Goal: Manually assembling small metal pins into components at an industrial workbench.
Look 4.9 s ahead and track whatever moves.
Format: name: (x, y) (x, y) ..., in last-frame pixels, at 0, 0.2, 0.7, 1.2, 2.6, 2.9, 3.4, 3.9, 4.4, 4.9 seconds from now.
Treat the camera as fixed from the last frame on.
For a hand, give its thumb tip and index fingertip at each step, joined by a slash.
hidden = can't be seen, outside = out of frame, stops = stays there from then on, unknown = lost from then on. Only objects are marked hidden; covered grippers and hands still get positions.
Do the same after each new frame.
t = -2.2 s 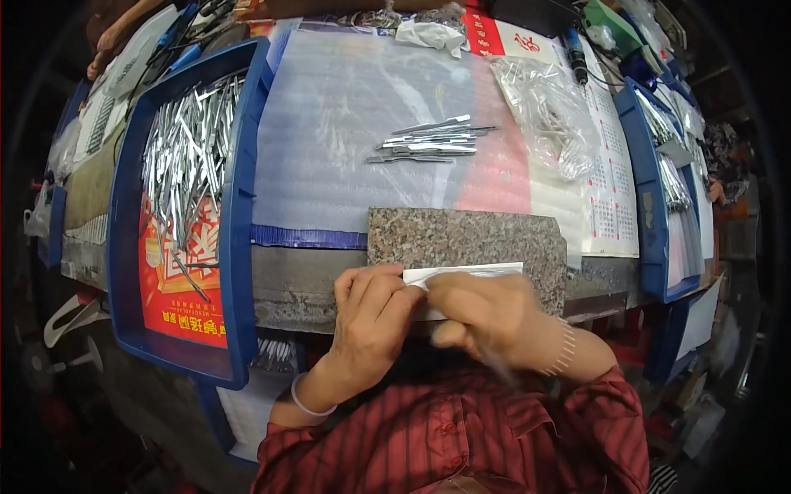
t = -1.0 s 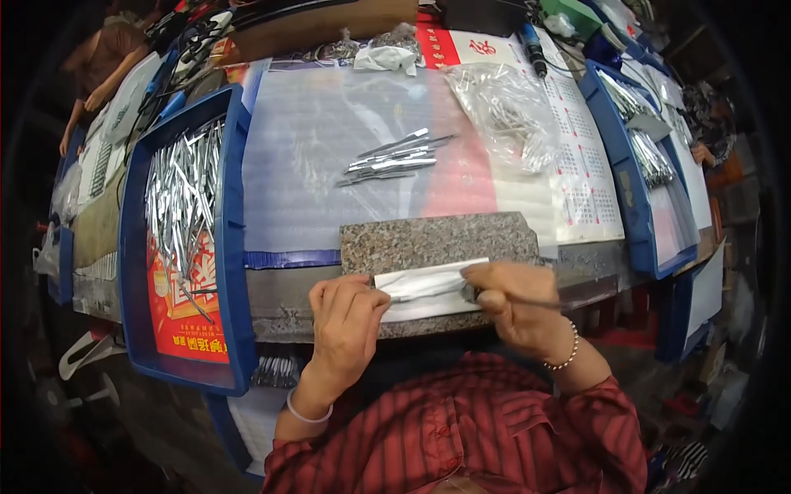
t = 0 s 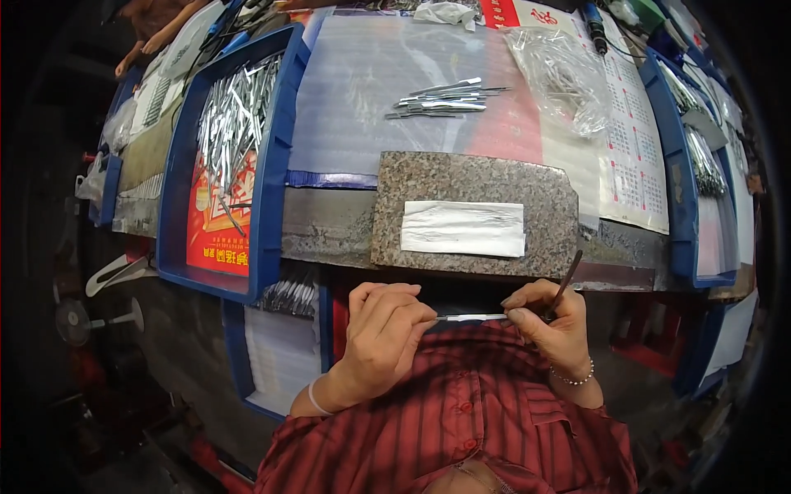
dark slim metal hand tool: (562, 284) (558, 289) (533, 299) (454, 317) (385, 378) (478, 321) (507, 328) (544, 273) (491, 323) (536, 78)
slim shiny metal strip: (470, 317) (466, 318) (444, 321) (344, 314) hidden hidden hidden hidden hidden hidden
slim shiny metal strip: hidden hidden hidden hidden hidden hidden hidden (502, 240) (492, 329) (445, 332)
left hand: (427, 320)/(427, 314) (425, 322)/(424, 315) (409, 325)/(408, 318) (329, 328)/(329, 321) (391, 150)/(392, 134) (433, 78)/(434, 68) (435, 86)/(428, 82) (502, 249)/(519, 201) (494, 330)/(506, 315) (427, 323)/(431, 314)
right hand: (510, 315)/(508, 305) (502, 318)/(503, 307) (480, 322)/(481, 313) (429, 333)/(429, 319) (399, 348)/(375, 317) (471, 333)/(461, 309) (509, 339)/(501, 322) (521, 292)/(514, 266) (513, 335)/(501, 314) (561, 101)/(556, 95)

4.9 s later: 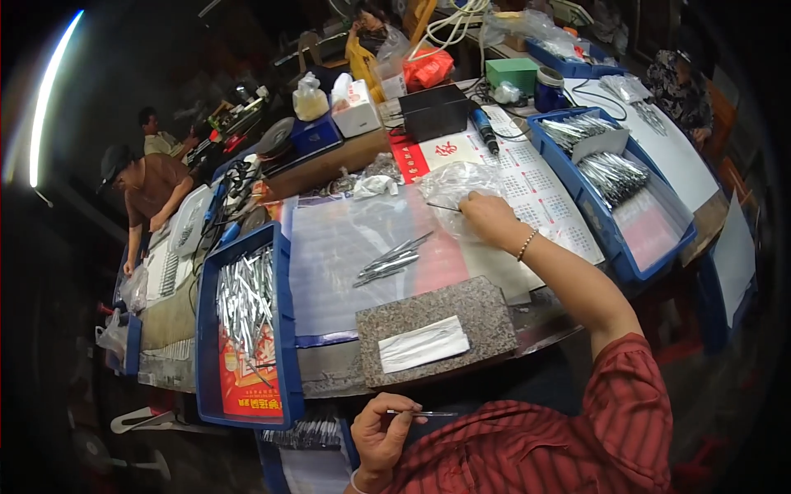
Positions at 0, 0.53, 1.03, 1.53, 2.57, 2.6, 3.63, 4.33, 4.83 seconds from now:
dark slim metal hand tool: (450, 209) (459, 198) (518, 331) (519, 392) (500, 426) (500, 427) (483, 352) (452, 350) (418, 348)
slim shiny metal strip: (423, 414) (427, 413) (452, 394) (462, 392) (462, 401) (462, 403) (425, 348) (410, 349) (393, 353)
small thin white insert strip: hidden hidden (472, 372) (465, 389) (457, 400) (459, 402) (420, 350) (407, 350) hidden
left hand: (408, 411)/(409, 404) (409, 408)/(413, 402) (430, 384)/(439, 376) (434, 381)/(448, 374) (444, 395)/(450, 391) (444, 399)/(450, 394) (405, 363)/(402, 353) (399, 364)/(393, 355) (387, 365)/(385, 354)
right hand: (474, 217)/(469, 213) (472, 220)/(473, 214) (482, 374)/(481, 364) (489, 395)/(480, 385) (481, 410)/(471, 401) (480, 412)/(471, 403) (446, 365)/(442, 341) (411, 363)/(413, 349) (384, 360)/(396, 352)

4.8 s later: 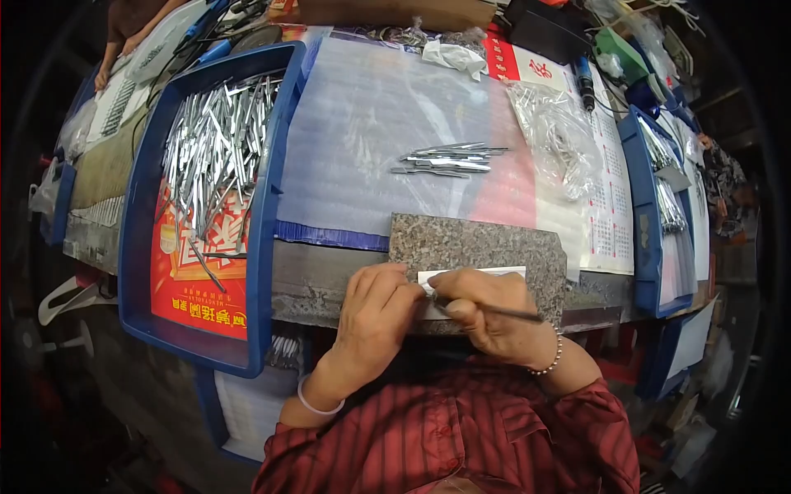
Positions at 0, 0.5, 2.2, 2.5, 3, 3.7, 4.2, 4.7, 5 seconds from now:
dark slim metal hand tool: (492, 309) (497, 341) (540, 334) (528, 344) (467, 365) (440, 381) (385, 464) (405, 444) (388, 425)
slim shiny metal strip: (429, 290) (431, 290) (458, 364) (451, 372) (411, 395) hidden hidden hidden hidden
small thin white insert strip: hidden hidden (455, 365) (449, 372) (409, 395) hidden hidden hidden hidden
left hand: (412, 303)/(419, 289) (412, 304)/(417, 292) (418, 375)/(422, 370) (416, 383)/(420, 374) (382, 402)/(383, 395) (207, 347)/(205, 341) (384, 312)/(384, 295) (419, 289)/(421, 275) (318, 382)/(315, 379)
right hand: (435, 310)/(453, 301) (452, 331)/(458, 306) (494, 359)/(490, 351) (485, 367)/(483, 359) (442, 387)/(439, 381) (426, 400)/(423, 391) (390, 439)/(365, 434) (411, 423)/(392, 414) (406, 413)/(392, 406)

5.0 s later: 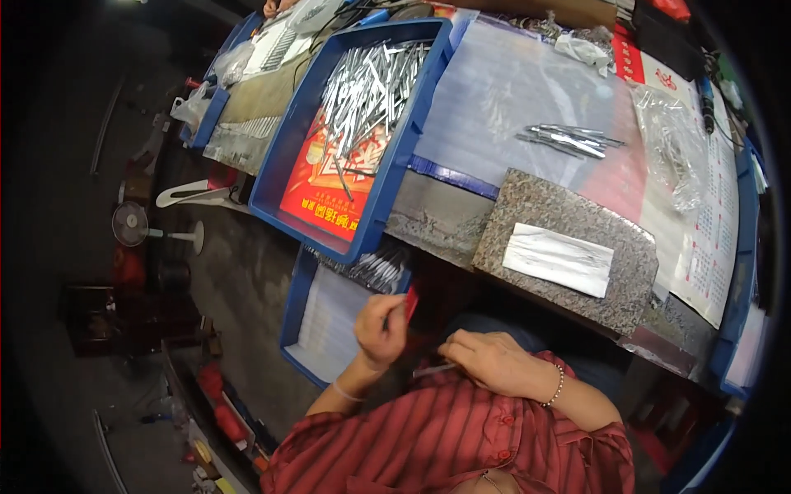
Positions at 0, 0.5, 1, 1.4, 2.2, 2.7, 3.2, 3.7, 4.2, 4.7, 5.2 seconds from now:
dark slim metal hand tool: (438, 369) hidden hidden hidden hidden hidden (440, 335) (525, 346) (529, 333) (561, 316) (546, 340)
blue tray with white foam liner and metal strips: (341, 311) (348, 322) (356, 326) (355, 330) (348, 339) (344, 327) (330, 316) stops
left hand: (399, 304)/(397, 297) (309, 356)/(282, 345) (309, 368)/(290, 360) (311, 369)/(291, 360) (309, 369)/(291, 359) (308, 364)/(289, 358) (375, 304)/(383, 290) (588, 132)/(591, 121) (589, 130)/(590, 130) (622, 149)/(623, 138) (629, 143)/(631, 138)
right hand: (460, 366)/(450, 353) (461, 258)/(457, 259) (432, 274)/(430, 280) (428, 263)/(424, 272) (440, 271)/(432, 281) (447, 275)/(437, 286) (462, 350)/(465, 342) (526, 360)/(529, 350) (525, 351)/(528, 343) (551, 338)/(549, 336) (539, 355)/(541, 351)

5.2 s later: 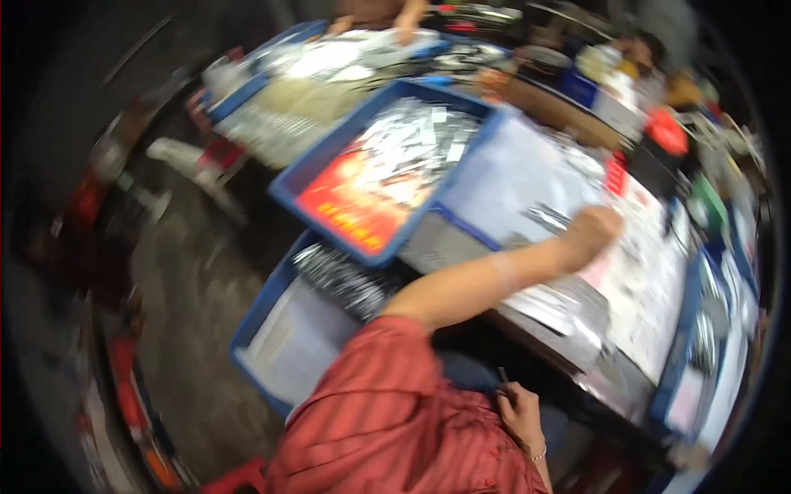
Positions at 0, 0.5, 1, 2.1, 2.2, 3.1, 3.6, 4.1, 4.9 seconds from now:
dark slim metal hand tool: (506, 383) (575, 357) (558, 373) (619, 235) (622, 231) (567, 404) (545, 413) (519, 416) (614, 351)
slim shiny metal strip: hidden (550, 333) (535, 346) (493, 356) (493, 353) (540, 373) (540, 370) (529, 371) (538, 311)
small thin white insert strip: hidden hidden hidden hidden hidden (551, 367) (541, 366) (528, 365) (535, 309)
left hand: (603, 234)/(605, 230) (550, 308)/(561, 279) (535, 328)/(547, 319) (493, 335)/(500, 329) (492, 333)/(499, 328) (537, 341)/(546, 345) (537, 344)/(544, 348) (528, 350)/(535, 354) (510, 302)/(517, 296)
right hand: (499, 396)/(500, 393) (547, 366)/(547, 354) (536, 376)/(536, 366) (626, 258)/(625, 258) (629, 257)/(628, 257) (552, 396)/(562, 372) (538, 401)/(552, 375) (523, 399)/(535, 376) (598, 335)/(581, 323)

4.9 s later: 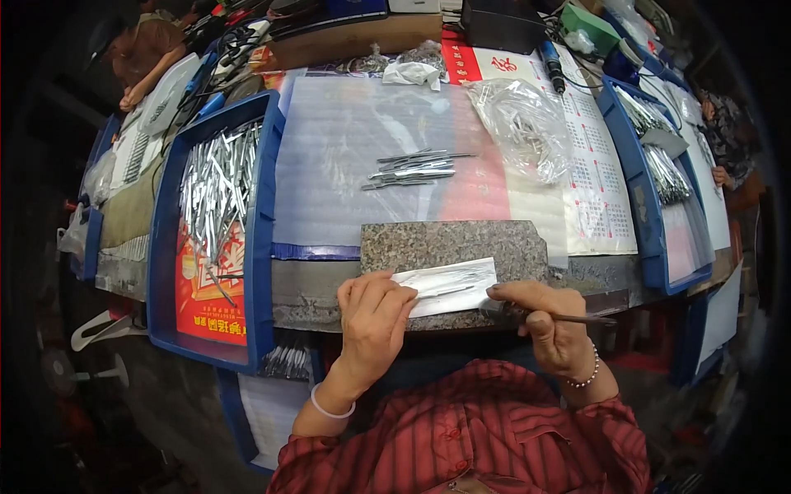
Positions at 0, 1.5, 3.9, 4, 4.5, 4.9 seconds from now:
dark slim metal hand tool: (564, 316) (445, 317) (446, 371) (443, 376) (410, 394) (408, 397)
slim shiny metal strip: (447, 291) (401, 293) (261, 402) (255, 399) hidden hidden
left hand: (409, 301)/(411, 294) (392, 306)/(394, 293) (261, 412)/(261, 413) (256, 408)/(256, 409) (250, 408)/(249, 409) (291, 397)/(288, 396)
right hand: (530, 317)/(503, 293) (397, 311)/(408, 301) (438, 390)/(438, 384) (438, 394)/(439, 388) (417, 406)/(417, 396) (428, 409)/(430, 394)

